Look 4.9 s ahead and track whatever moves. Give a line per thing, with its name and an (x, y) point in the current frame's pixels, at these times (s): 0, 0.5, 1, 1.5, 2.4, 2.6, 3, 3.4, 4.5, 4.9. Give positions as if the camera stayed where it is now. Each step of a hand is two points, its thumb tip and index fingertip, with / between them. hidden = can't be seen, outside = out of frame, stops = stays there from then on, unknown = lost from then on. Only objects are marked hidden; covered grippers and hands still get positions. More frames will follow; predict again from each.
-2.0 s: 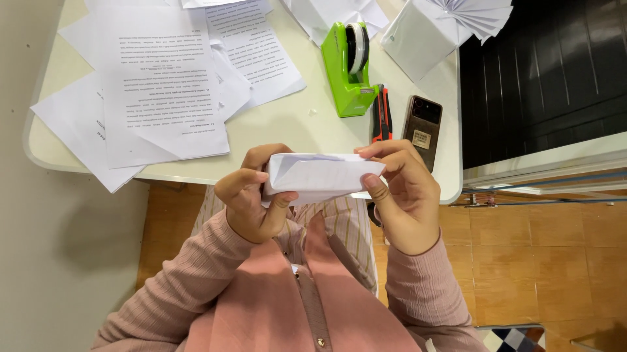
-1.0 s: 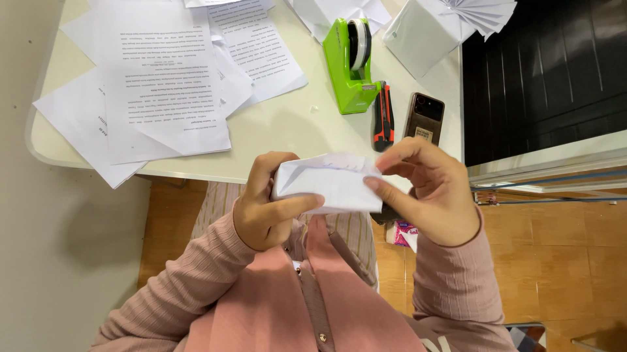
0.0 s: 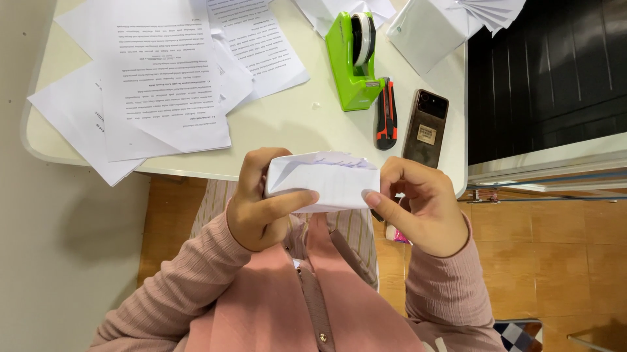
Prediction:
small box wrapped in white paper: (323, 183) (322, 186) (318, 189) (317, 187) (308, 174) (309, 176) (308, 170) (304, 171) (304, 163) (311, 161)
left hand: (281, 189)/(318, 198) (281, 193)/(316, 198) (290, 193)/(296, 173) (290, 188)/(282, 152) (284, 180)/(281, 148) (289, 183)/(289, 154) (286, 182)/(279, 164) (286, 193)/(275, 173) (284, 189)/(268, 166) (296, 188)/(287, 171)
right hand: (367, 193)/(380, 202) (363, 181)/(352, 171) (360, 183)/(346, 177) (355, 201)/(345, 176) (348, 187)/(337, 178) (348, 183)/(337, 175) (370, 148)/(349, 126) (371, 70)/(367, 79) (359, 116)/(368, 118) (373, 169)/(376, 186)

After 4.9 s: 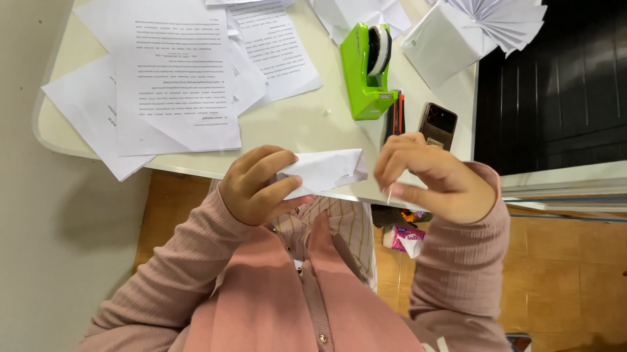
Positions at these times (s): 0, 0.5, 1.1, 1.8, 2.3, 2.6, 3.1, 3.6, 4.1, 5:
small box wrapped in white paper: (323, 171) (320, 181) (322, 186) (322, 201) (332, 211) (336, 213) (325, 182) (352, 155) (336, 157) (336, 161)
left hand: (306, 197)/(299, 180) (320, 204)/(305, 196) (315, 225)/(295, 205) (296, 188)/(315, 183) (305, 176)/(314, 171) (312, 183)/(332, 173) (282, 139)/(290, 132) (289, 154)/(302, 137) (317, 179)/(304, 147) (311, 172)/(308, 152)
right hand: (385, 184)/(387, 200) (333, 199)/(357, 204) (323, 213)/(397, 205) (351, 196)/(342, 190) (359, 194)/(359, 183) (361, 191)/(364, 181) (367, 224)/(368, 171) (364, 168)/(396, 141) (359, 171)/(374, 144) (374, 168)/(361, 153)

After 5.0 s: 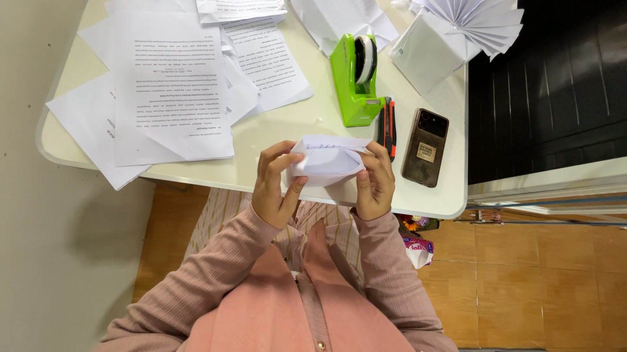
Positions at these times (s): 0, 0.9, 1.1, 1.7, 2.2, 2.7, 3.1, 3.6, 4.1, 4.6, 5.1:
left hand: (303, 176)/(299, 156) (306, 180)/(293, 163) (305, 183)/(304, 165) (314, 182)/(314, 165) (314, 178)/(317, 164) (312, 178)/(317, 166) (312, 173)/(311, 175) (308, 162)/(302, 136) (309, 159)/(323, 137) (310, 162)/(311, 159) (318, 158)/(321, 154)
right hand: (365, 171)/(352, 157) (364, 174)/(382, 164) (363, 173)/(379, 164) (364, 172)/(377, 162) (356, 172)/(378, 152) (357, 172)/(356, 155) (362, 161)/(359, 169) (356, 156)/(385, 143) (353, 159)/(356, 144) (356, 159)/(359, 155) (345, 161)/(346, 153)

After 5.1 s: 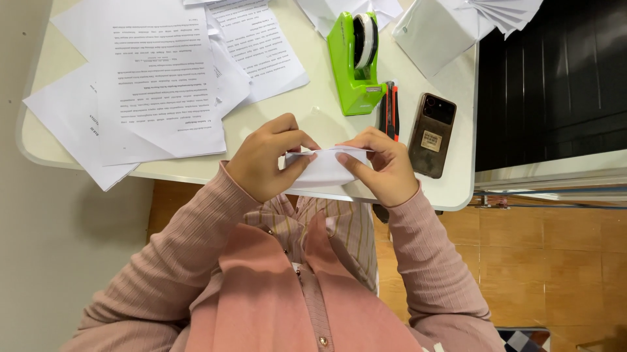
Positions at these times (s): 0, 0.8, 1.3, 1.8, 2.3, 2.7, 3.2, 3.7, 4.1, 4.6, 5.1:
left hand: (309, 156)/(312, 151) (306, 154)/(306, 158) (301, 151)/(300, 158) (300, 154)/(295, 161) (315, 190)/(317, 168) (310, 182)/(313, 168) (310, 183)/(304, 174) (311, 180)/(306, 162) (311, 180)/(313, 168) (310, 183)/(311, 171) (311, 190)/(307, 178)
right hand: (339, 157)/(340, 148) (352, 165)/(347, 162) (347, 181)/(344, 164) (346, 183)/(346, 173) (351, 181)/(354, 180) (340, 182)/(329, 171) (370, 169)/(356, 163) (360, 158)/(351, 164) (366, 168)/(354, 170) (379, 189)/(362, 167) (386, 190)/(356, 175)

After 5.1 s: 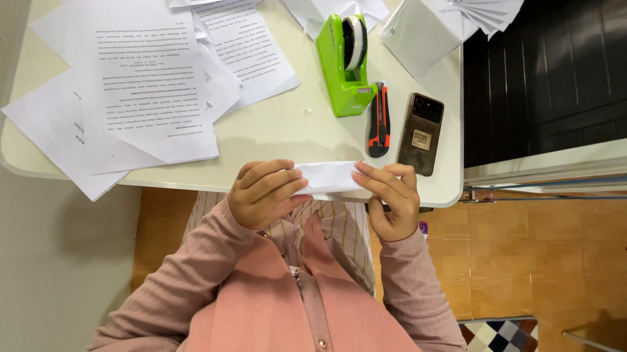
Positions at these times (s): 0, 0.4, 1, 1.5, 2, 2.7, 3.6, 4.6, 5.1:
left hand: (308, 192)/(305, 181) (296, 187)/(297, 165) (306, 194)/(305, 178) (305, 190)/(303, 172) (307, 189)/(304, 173) (308, 190)/(305, 173) (311, 199)/(311, 182) (311, 198)/(312, 183) (311, 202)/(312, 188)
right hand: (382, 190)/(353, 176) (383, 190)/(354, 178) (376, 86)/(374, 79) (369, 71)/(368, 77) (366, 114)/(371, 120) (365, 114)/(371, 116) (342, 185)/(353, 195) (330, 191)/(354, 190) (326, 196)/(364, 192)

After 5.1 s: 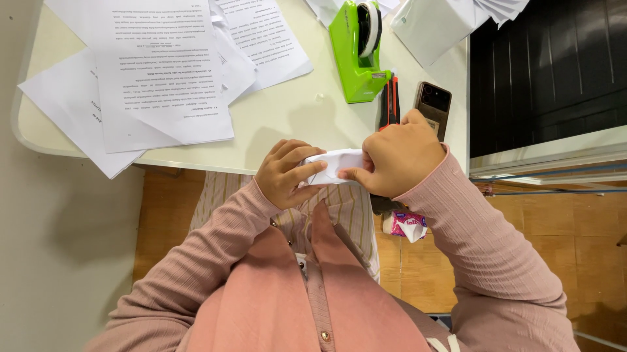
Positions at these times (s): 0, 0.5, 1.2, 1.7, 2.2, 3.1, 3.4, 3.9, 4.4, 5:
small box wrapped in white paper: (337, 166) (342, 165) (337, 154) (331, 136) (320, 135) (320, 136) (319, 140) (318, 140) (332, 138) (438, 185)
creased printed paper sheet: outside outside outside outside outside outside outside outside outside (354, 232)
left hand: (325, 182)/(328, 167) (324, 182)/(327, 169) (320, 176)/(309, 144) (325, 160)/(309, 130) (303, 127)/(286, 102) (303, 125)/(276, 90) (295, 27)/outside outside outside (281, 145)/(284, 127)
right hand: (340, 176)/(377, 172) (374, 164)/(418, 163) (336, 180)/(374, 145) (341, 158)/(373, 110) (339, 140)/(363, 103) (342, 136)/(363, 107) (344, 139)/(361, 112) (341, 138)/(355, 114) (356, 141)/(373, 115) (470, 203)/(482, 177)

